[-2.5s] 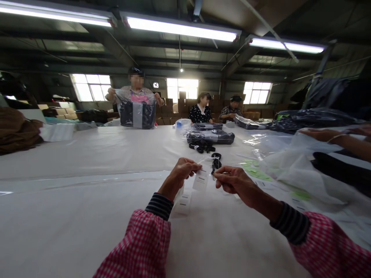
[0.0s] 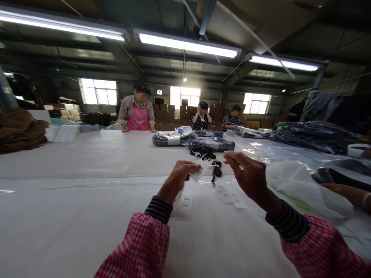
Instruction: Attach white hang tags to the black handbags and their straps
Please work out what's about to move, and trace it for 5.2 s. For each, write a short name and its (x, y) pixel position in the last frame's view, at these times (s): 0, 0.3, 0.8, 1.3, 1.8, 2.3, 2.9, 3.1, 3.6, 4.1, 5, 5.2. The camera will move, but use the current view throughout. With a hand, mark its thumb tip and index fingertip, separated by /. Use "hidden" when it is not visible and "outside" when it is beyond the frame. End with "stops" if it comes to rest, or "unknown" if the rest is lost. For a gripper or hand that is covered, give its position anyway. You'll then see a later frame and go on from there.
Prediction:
bunch of white hang tags with strings: (184, 203) (184, 203) (186, 203) (186, 203) (186, 203) (186, 203) (189, 203) (189, 202) (191, 205) (188, 202) (175, 182) (182, 185)
left hand: (201, 167)/(200, 169) (201, 166)/(201, 169) (200, 166)/(201, 168) (201, 167)/(201, 170) (201, 168)/(201, 170) (202, 168)/(201, 170) (205, 167)/(203, 170) (206, 166)/(204, 170) (207, 166)/(200, 170) (211, 170)/(207, 173) (185, 145)/(187, 144) (183, 143)/(185, 145)
right hand: (228, 158)/(223, 156) (226, 161)/(221, 159) (229, 160)/(226, 157) (227, 159)/(224, 156) (228, 160)/(224, 157) (228, 160)/(223, 158) (220, 167)/(215, 165) (213, 172)/(206, 171) (205, 179)/(198, 178) (211, 158)/(211, 158) (187, 136)/(191, 140) (181, 138)/(183, 142)

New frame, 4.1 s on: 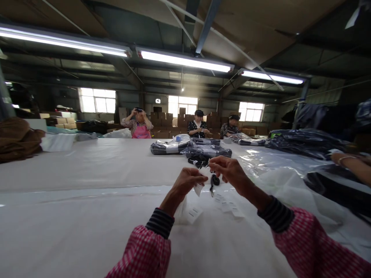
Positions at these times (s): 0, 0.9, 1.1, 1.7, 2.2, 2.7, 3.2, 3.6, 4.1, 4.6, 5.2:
bunch of white hang tags with strings: (188, 212) (175, 192) (182, 194) (179, 190) (178, 194) (176, 192) (176, 195) (176, 200) (177, 198) (171, 192) (141, 188)
left hand: (210, 179)/(206, 182) (184, 155)/(186, 154) (183, 153)/(185, 155) (180, 154)/(181, 148) (180, 154)/(181, 149) (180, 155)/(180, 150) (182, 162)/(185, 155) (182, 168)/(186, 166) (185, 167)/(190, 165) (183, 154)/(185, 163) (176, 157)/(177, 166)
right hand: (210, 167)/(209, 167) (187, 147)/(190, 150) (181, 148)/(183, 152) (195, 193)/(193, 190) (186, 205)/(186, 200) (186, 198)/(187, 192) (185, 198)/(185, 193) (188, 165)/(187, 166) (179, 153)/(180, 158) (182, 139)/(183, 143) (200, 207)/(198, 206)

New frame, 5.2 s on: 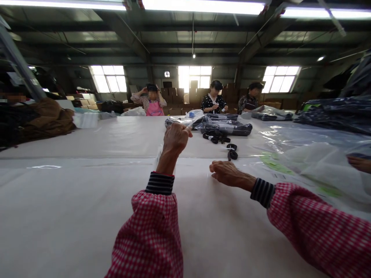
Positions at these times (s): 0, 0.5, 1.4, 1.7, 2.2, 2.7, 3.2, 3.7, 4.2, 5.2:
bunch of white hang tags with strings: (159, 157) (171, 156) (189, 166) (185, 165) (180, 163) (193, 174) (191, 167) (193, 162) (193, 162) (189, 165)
white hang tag: hidden hidden (236, 170) (233, 171) (218, 150) (204, 139) (211, 137) (222, 140) (223, 142) (215, 148)
left hand: (191, 128)/(192, 137) (205, 146)/(204, 148) (209, 146)/(208, 149) (210, 148)/(210, 150) (217, 155)/(217, 157) (200, 140)/(197, 143) (207, 138)/(204, 140) (216, 139)/(214, 140) (217, 141)/(215, 143) (217, 136)/(214, 146)
right hand: (215, 176)/(212, 176) (220, 163)/(219, 163) (243, 170)/(237, 173) (238, 168)/(238, 173) (222, 154)/(223, 158) (226, 147)/(230, 152) (213, 152)/(223, 166) (218, 151)/(230, 162) (219, 148)/(232, 159) (222, 150)/(226, 153)

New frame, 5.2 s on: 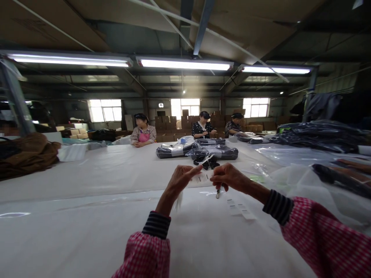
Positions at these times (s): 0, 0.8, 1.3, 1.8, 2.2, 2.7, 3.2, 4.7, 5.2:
white hang tag: (202, 178) (214, 205) (198, 199) (182, 198) hidden hidden hidden hidden hidden
white hang tag: (234, 208) (234, 208) (234, 208) (234, 208) (234, 208) (234, 208) (234, 208) (217, 185) (197, 186)
left hand: (202, 167)/(202, 177) (198, 168)/(199, 172) (191, 157)/(194, 164) (185, 156)/(188, 163) (183, 156)/(187, 163) (187, 157)/(189, 163) (189, 155)/(190, 162) (197, 162)/(199, 168) (207, 172)/(205, 175)
right hand: (209, 180)/(214, 183) (201, 177)/(202, 178) (195, 158)/(197, 160) (197, 176)/(199, 179) (202, 219)/(202, 227) (210, 210)/(208, 211) (196, 226)/(195, 225) (226, 182)/(226, 185) (207, 175)/(210, 178)

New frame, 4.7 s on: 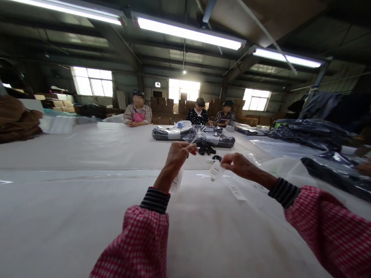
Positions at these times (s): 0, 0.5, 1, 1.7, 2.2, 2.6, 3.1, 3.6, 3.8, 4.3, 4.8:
bunch of white hang tags with strings: (177, 180) (179, 185) (179, 185) (185, 186) (188, 194) (187, 189) (191, 190) (193, 189) (190, 186) (187, 186) (187, 186)
white hang tag: (215, 168) (198, 167) (201, 157) (203, 157) (210, 171) (212, 163) (204, 169) (213, 161) (211, 159) (211, 163) (211, 164)
left hand: (198, 144)/(199, 151) (209, 155)/(205, 157) (202, 145)/(198, 157) (202, 150)/(196, 154) (208, 162)/(203, 166) (205, 164)/(205, 162) (202, 165)/(206, 162) (207, 158)/(203, 160) (206, 156)/(202, 158) (210, 160)/(207, 161) (209, 161)/(208, 162)
right hand: (223, 167)/(223, 170) (208, 157)/(209, 161) (209, 151)/(210, 155) (204, 169)/(206, 173) (209, 183)/(209, 187) (218, 174)/(220, 179) (221, 176)/(217, 184) (215, 174)/(220, 180) (222, 168)/(225, 179) (218, 172)/(219, 185) (219, 171)/(220, 184)

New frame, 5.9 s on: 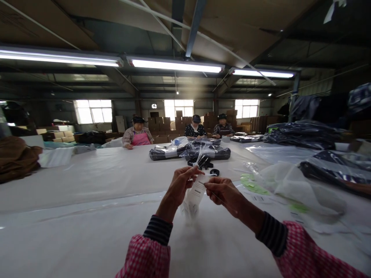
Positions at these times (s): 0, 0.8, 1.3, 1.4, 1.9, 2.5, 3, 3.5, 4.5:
bunch of white hang tags with strings: (190, 206) (197, 208) (199, 199) (198, 200) (193, 205) (195, 206) (202, 215) (201, 219) (195, 213)
white hang tag: hidden hidden (314, 213) (314, 213) (305, 214) (296, 214) (257, 196) (237, 192) (213, 192)
left hand: (199, 166)/(202, 175) (202, 164)/(210, 171) (202, 160)/(201, 163) (198, 159)/(198, 161) (196, 169)/(198, 164) (205, 172)/(203, 167) (226, 182)/(221, 180) (223, 186)/(217, 183) (216, 184)/(212, 176)
right hand: (205, 184)/(209, 188) (207, 179)/(209, 182) (205, 192)/(208, 196) (204, 202)/(207, 204) (276, 208)/(277, 208) (290, 209)/(287, 201) (245, 191)/(243, 186) (230, 190)/(230, 193) (233, 157)/(240, 161)

